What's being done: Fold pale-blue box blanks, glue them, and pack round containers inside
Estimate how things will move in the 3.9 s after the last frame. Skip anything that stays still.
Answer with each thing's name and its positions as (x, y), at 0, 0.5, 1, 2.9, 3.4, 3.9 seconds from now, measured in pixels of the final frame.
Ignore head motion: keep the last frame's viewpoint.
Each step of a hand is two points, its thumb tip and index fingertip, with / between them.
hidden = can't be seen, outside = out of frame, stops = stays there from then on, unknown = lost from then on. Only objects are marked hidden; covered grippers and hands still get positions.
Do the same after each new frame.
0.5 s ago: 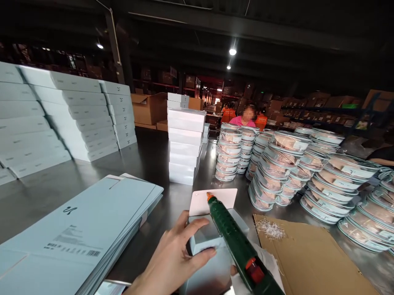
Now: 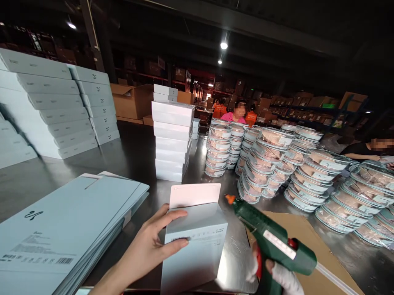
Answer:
green hot glue gun: (274, 242) (274, 241) (267, 230) stops
pale-blue box: (196, 242) (195, 241) (192, 240) (174, 94) stops
pale-blue box: (49, 234) (49, 234) (49, 234) hidden hidden (178, 231)
left hand: (182, 237)/(186, 216) (174, 260)/(184, 228) (176, 255)/(184, 238) unknown
right hand: (264, 245)/(252, 248) (271, 246)/(278, 230) (216, 268)/(206, 243) (200, 210)/(196, 198) unknown

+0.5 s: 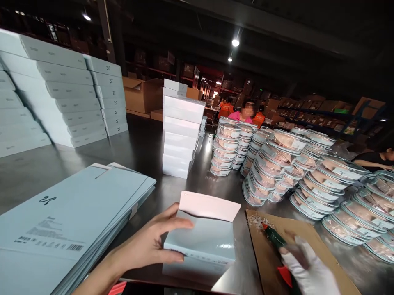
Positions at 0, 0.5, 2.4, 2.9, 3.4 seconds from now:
green hot glue gun: (282, 250) (276, 238) stops
pale-blue box: (202, 242) (200, 240) (189, 91) stops
pale-blue box: (55, 221) (55, 221) hidden hidden (191, 232)
left hand: (181, 259)/(192, 227) (184, 254)/(192, 238) unknown
right hand: (279, 254)/(286, 238) (223, 272)/(215, 246) (212, 211)/(208, 199) unknown

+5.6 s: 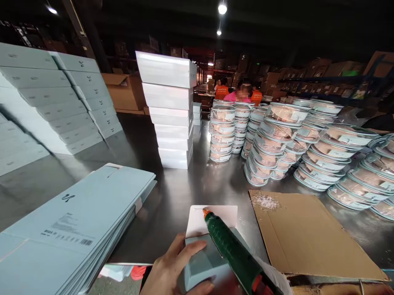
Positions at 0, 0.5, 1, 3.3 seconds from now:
green hot glue gun: hidden (301, 252) (299, 234) (299, 234)
pale-blue box: (209, 254) (202, 259) (210, 268) (200, 228)
left hand: (207, 277)/(208, 245) (187, 275)/(191, 245) (188, 286)/(191, 256) (183, 248)/(186, 202)

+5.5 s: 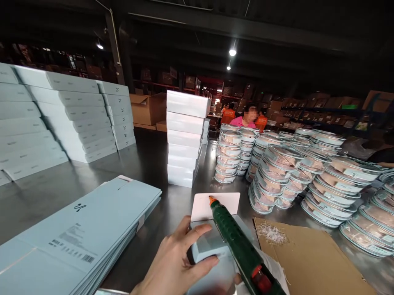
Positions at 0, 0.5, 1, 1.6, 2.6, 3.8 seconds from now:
green hot glue gun: hidden (298, 256) (289, 255) (281, 248) (281, 248) hidden
pale-blue box: (188, 104) (188, 104) (188, 104) (188, 104) (188, 104) (152, 89)
pale-blue box: (212, 246) (206, 252) (208, 251) (202, 253) (206, 186) (192, 174)
stack of pale-blue boxes: (183, 152) (183, 152) (183, 152) (183, 152) (183, 152) (156, 146)
left hand: (210, 256)/(213, 230) (190, 254)/(195, 228) (188, 275)/(196, 241) (189, 278)/(197, 266) (113, 154)/(119, 154) (155, 155)/(156, 156)

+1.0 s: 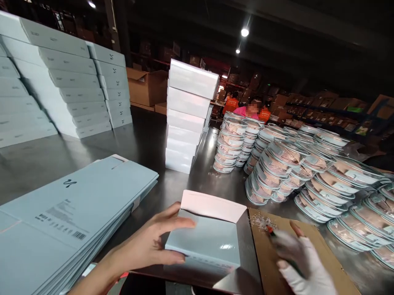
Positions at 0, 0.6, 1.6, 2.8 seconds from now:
pale-blue box: (193, 79) (193, 79) (193, 79) (156, 61)
pale-blue box: (206, 239) (201, 240) (206, 175) (192, 161)
stack of pale-blue boxes: (185, 134) (185, 134) (185, 134) (157, 127)
left hand: (185, 260)/(195, 228) (187, 264)/(196, 253) (110, 129)/(116, 130) (155, 137)/(156, 138)
right hand: (269, 263)/(281, 222) (223, 268)/(214, 249) (206, 189)/(206, 179) (189, 173)/(188, 164)

